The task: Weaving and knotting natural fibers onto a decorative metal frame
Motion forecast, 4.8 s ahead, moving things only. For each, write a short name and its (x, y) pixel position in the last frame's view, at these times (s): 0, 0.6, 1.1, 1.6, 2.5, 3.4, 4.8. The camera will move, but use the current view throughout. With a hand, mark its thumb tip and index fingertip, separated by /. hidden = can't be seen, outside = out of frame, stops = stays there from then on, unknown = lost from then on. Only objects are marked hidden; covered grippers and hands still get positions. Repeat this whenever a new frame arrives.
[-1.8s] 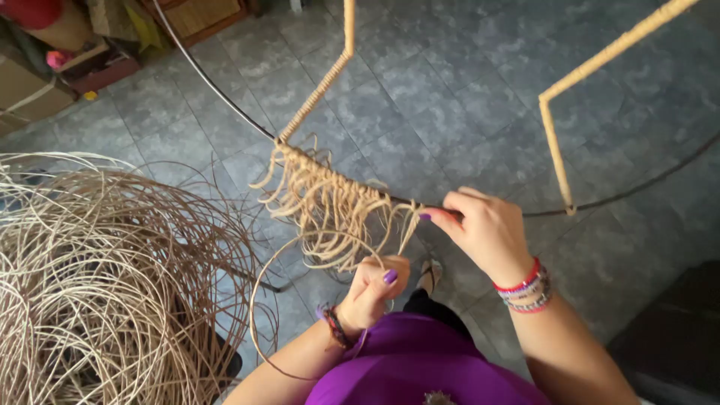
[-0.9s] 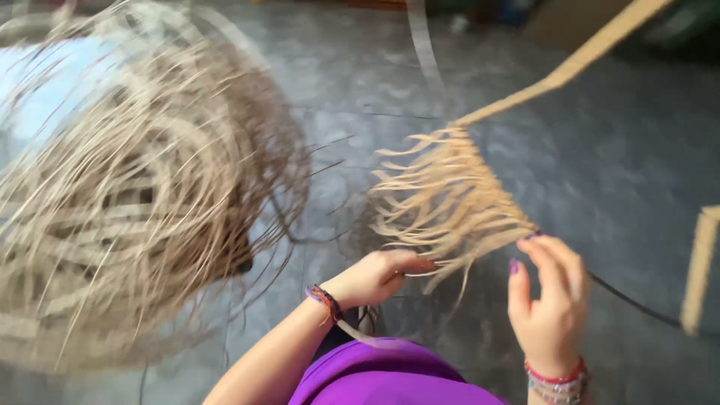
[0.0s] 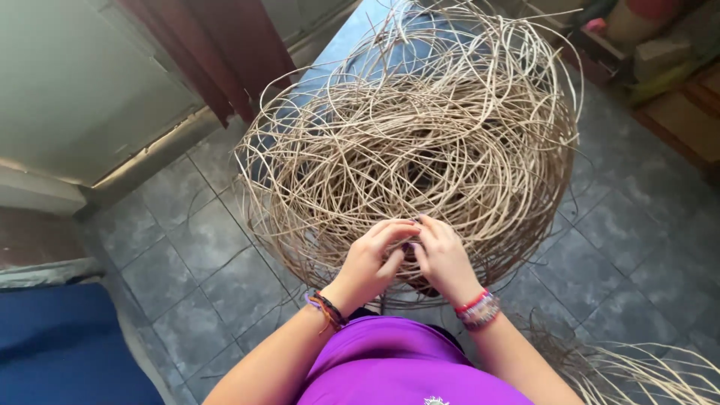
tan fiber strand: hidden (540, 190) (596, 214) (571, 262) (573, 245) (622, 212) (545, 297)
left hand: (401, 248)/(419, 233) (459, 209)/(499, 217) (526, 270)/(531, 288) (557, 220)/(572, 231) (538, 242)/(547, 254) (558, 234)/(565, 251) (469, 111)/(478, 126)
right hand: (414, 244)/(414, 227) (465, 252)/(456, 253) (597, 300)/(577, 289) (594, 320)/(571, 320) (551, 278)/(533, 270) (591, 245)/(574, 236) (649, 305)/(628, 286)

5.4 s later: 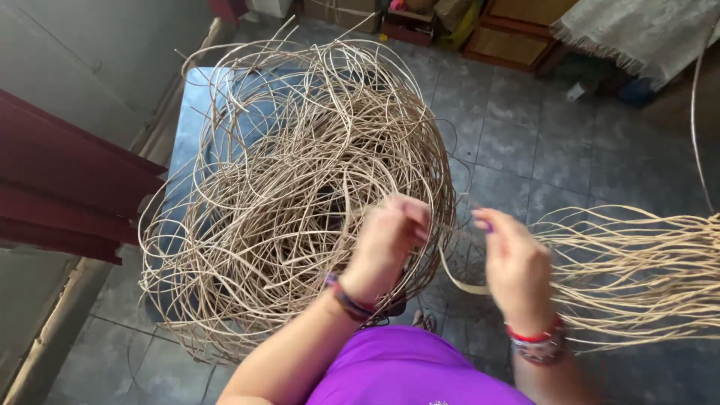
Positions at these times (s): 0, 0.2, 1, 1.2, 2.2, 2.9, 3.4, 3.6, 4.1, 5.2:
tan fiber strand: (450, 276) (445, 274) (474, 293) (501, 285) outside outside outside outside outside (699, 385)
left hand: (407, 198)/(419, 218) (398, 197)/(414, 211) (455, 238)/(468, 257) (426, 207)/(445, 225) outside outside (618, 362)/(620, 361) outside (625, 387)/(671, 338) (649, 323)/(650, 326)
right hand: (494, 228)/(474, 212) (486, 238)/(471, 222) (494, 266)/(475, 259) (542, 304)/(521, 297) outside outside outside outside outside outside

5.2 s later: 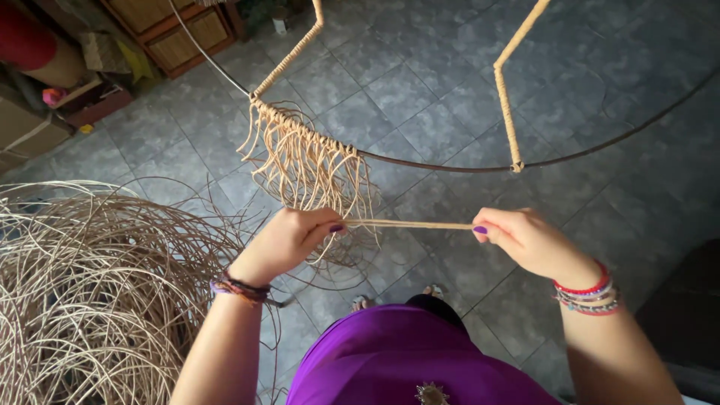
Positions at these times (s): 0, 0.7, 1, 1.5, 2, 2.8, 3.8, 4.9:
metal hoop frame with fiber fringe: (388, 160) (388, 160) (388, 160) (388, 160) (362, 171) (377, 166) (406, 132) (486, 112)
tan fiber strand: (411, 225) (425, 234) (389, 107) (436, 188) (430, 199) (429, 184) (454, 162) (460, 184)
left hand: (336, 226)/(346, 222) (362, 249)/(360, 191) (404, 214)/(410, 187) (431, 235)/(424, 243) (435, 180)/(431, 169) (388, 221)/(368, 230) (328, 185)/(335, 149) (415, 202)/(429, 163)
right hand: (487, 229)/(467, 218) (472, 212)/(460, 212) (442, 130)/(432, 120) (450, 206)/(429, 200) (458, 202)/(450, 197) (446, 206)/(443, 208) (473, 172)/(466, 181) (468, 190)/(455, 190)

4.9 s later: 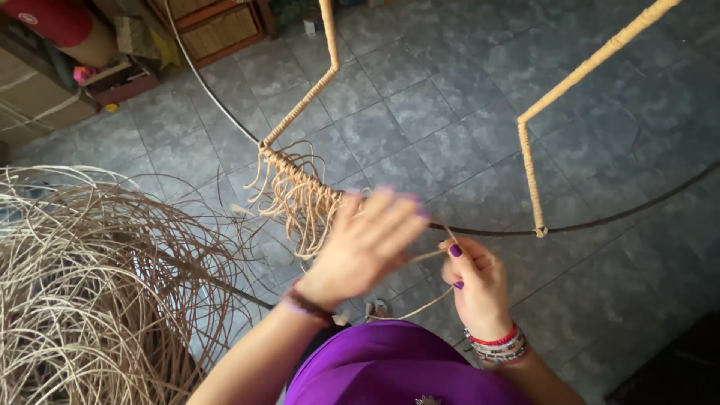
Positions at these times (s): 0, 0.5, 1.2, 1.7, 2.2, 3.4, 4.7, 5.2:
metal hoop frame with fiber fringe: (433, 225) (433, 225) (433, 225) (433, 225) (433, 225) (374, 225) (120, 308) (120, 308)
tan fiber strand: (448, 239) (428, 248) (421, 237) (421, 236) (395, 244) (368, 238) hidden hidden
left hand: (397, 252)/(416, 217) (408, 200)/(409, 237) (385, 152)/(384, 190) (378, 143)/(383, 177) (375, 262)/(386, 290) (327, 290)/(363, 269) outside outside
right hand: (455, 247)/(442, 244) (438, 267)/(442, 258) (428, 273)/(421, 264) (428, 273)/(418, 264) (420, 282)/(414, 263) (421, 229)/(417, 217) (38, 389)/(47, 371) (18, 395)/(21, 388)

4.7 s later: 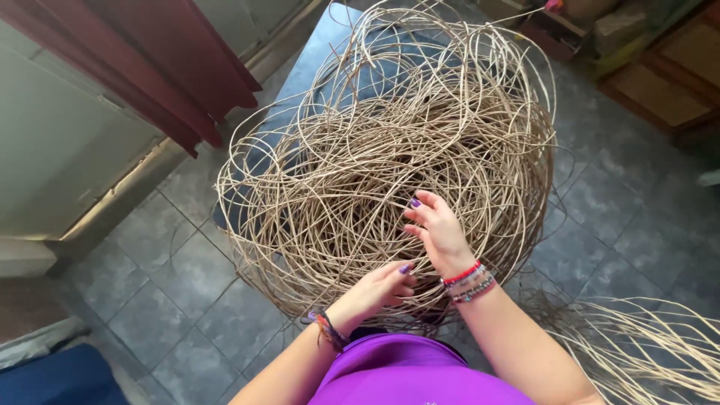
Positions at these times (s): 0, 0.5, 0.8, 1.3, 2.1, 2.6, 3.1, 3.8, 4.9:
tan fiber strand: hidden hidden (424, 204) (431, 176) (547, 263) (534, 264) (518, 254) (566, 204) (583, 241)
left hand: (404, 269)/(414, 267) (385, 258)/(398, 254) (399, 225)/(437, 224) (461, 182)/(477, 202) (562, 231)/(585, 238) (524, 212)/(547, 228) (481, 217)/(503, 220) (489, 230)/(498, 233) (584, 273)/(589, 289)
right hand: (414, 204)/(414, 192) (401, 189)/(397, 182) (432, 222)/(414, 238) (518, 288)/(526, 251) (568, 286)/(550, 282) (568, 298)/(550, 301) (550, 275)/(532, 274) (590, 296)/(567, 294) (585, 324)/(560, 321)

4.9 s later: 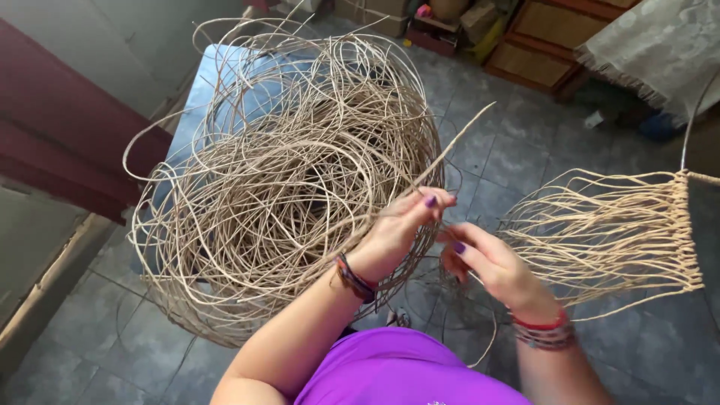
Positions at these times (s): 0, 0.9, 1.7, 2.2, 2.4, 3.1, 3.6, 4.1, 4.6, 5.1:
tan fiber strand: (428, 174) (407, 229) (416, 213) (463, 251) (494, 290) outside outside outside outside (651, 381)
left hand: (429, 198)/(441, 211) (367, 177)/(358, 139) (395, 188)/(417, 187) (465, 252)/(475, 269) (482, 229)/(488, 241) outside outside outside outside (619, 338)/(618, 340)
right hand: (455, 243)/(439, 249) (459, 236)/(441, 234) (428, 249)/(414, 241) (465, 296)/(453, 284) (527, 366)/(514, 354) outside outside outside outside outside

